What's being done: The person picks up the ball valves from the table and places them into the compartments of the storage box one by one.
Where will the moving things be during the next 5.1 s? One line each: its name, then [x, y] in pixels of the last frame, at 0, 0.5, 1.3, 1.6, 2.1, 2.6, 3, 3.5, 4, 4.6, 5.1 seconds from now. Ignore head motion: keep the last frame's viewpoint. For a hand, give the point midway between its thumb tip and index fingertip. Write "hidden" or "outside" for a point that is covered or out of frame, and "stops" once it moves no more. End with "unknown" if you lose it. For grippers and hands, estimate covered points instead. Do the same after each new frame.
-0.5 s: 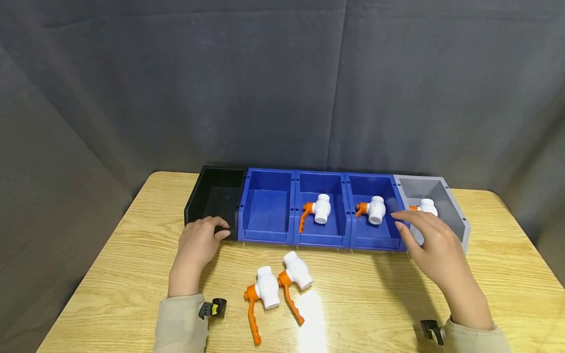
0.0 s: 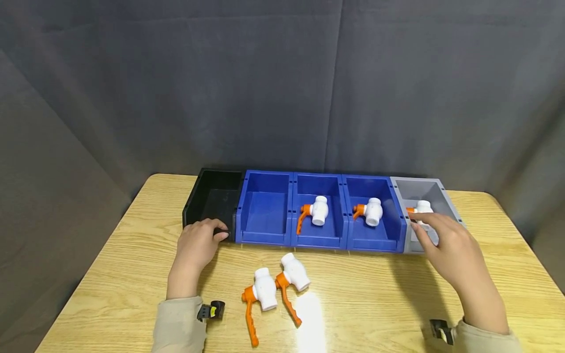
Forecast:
left hand: [230, 228] [231, 228] [230, 226] [223, 223] [230, 230] [246, 250] [258, 267] [275, 277] [279, 282] [277, 284] [275, 289]
right hand: [406, 219] [417, 224] [409, 239] stops

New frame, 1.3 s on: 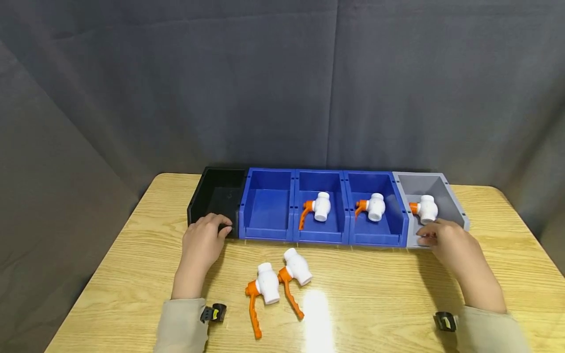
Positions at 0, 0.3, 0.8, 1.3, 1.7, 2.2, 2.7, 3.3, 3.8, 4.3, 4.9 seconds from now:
white ball valve with orange handle: [264, 285] [264, 285] [264, 285] [264, 285] [264, 285] [264, 285] [269, 286] [270, 286] [268, 289] [264, 290] [272, 276]
left hand: [234, 223] [227, 220] [233, 227] [249, 246] [261, 262] [277, 272] [282, 277] [280, 279] [278, 284] [273, 285] [279, 273]

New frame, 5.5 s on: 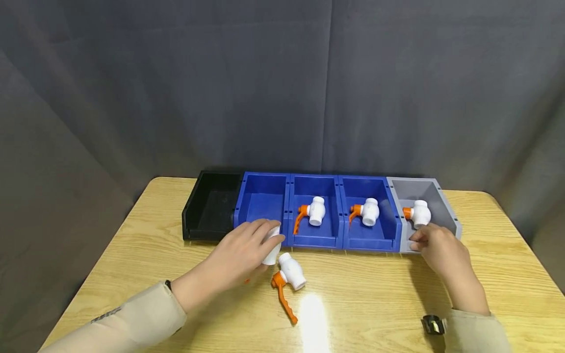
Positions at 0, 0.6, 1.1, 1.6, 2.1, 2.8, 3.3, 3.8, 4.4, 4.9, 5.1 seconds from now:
white ball valve with orange handle: [271, 247] [270, 221] [266, 207] [265, 196] [269, 197] [266, 201] [268, 205] [267, 207] [265, 206] stops
left hand: [278, 247] [277, 223] [274, 210] [273, 200] [275, 201] [272, 203] [273, 204] [273, 206] [274, 204] [276, 209] [276, 213]

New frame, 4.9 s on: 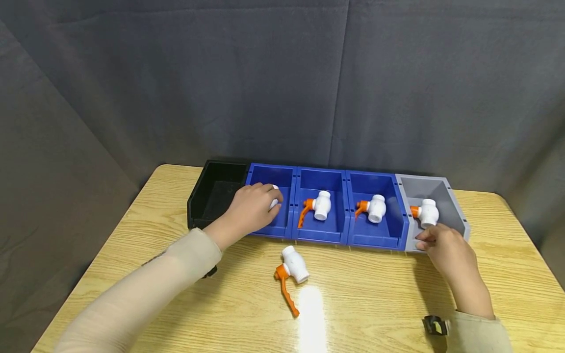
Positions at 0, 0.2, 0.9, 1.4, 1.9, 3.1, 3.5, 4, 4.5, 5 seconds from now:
left hand: [281, 203] [281, 207] [284, 221] [295, 238] [303, 248] [307, 267] [306, 266] [306, 266] [304, 269] [297, 270]

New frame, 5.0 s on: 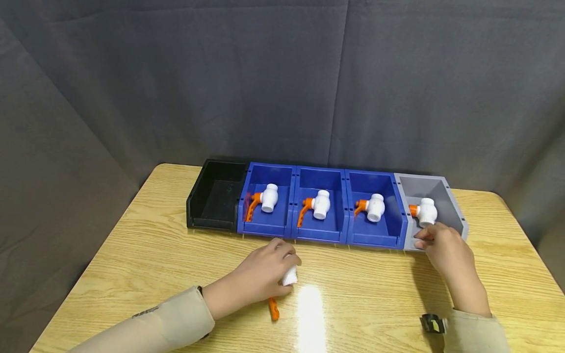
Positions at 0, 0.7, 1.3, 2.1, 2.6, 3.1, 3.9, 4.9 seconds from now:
white ball valve with orange handle: [287, 275] [249, 264] [225, 236] [212, 205] [218, 193] [218, 188] [224, 191] [224, 198]
left hand: [296, 269] [258, 259] [234, 232] [223, 205] [230, 196] [231, 191] [236, 192] [235, 197]

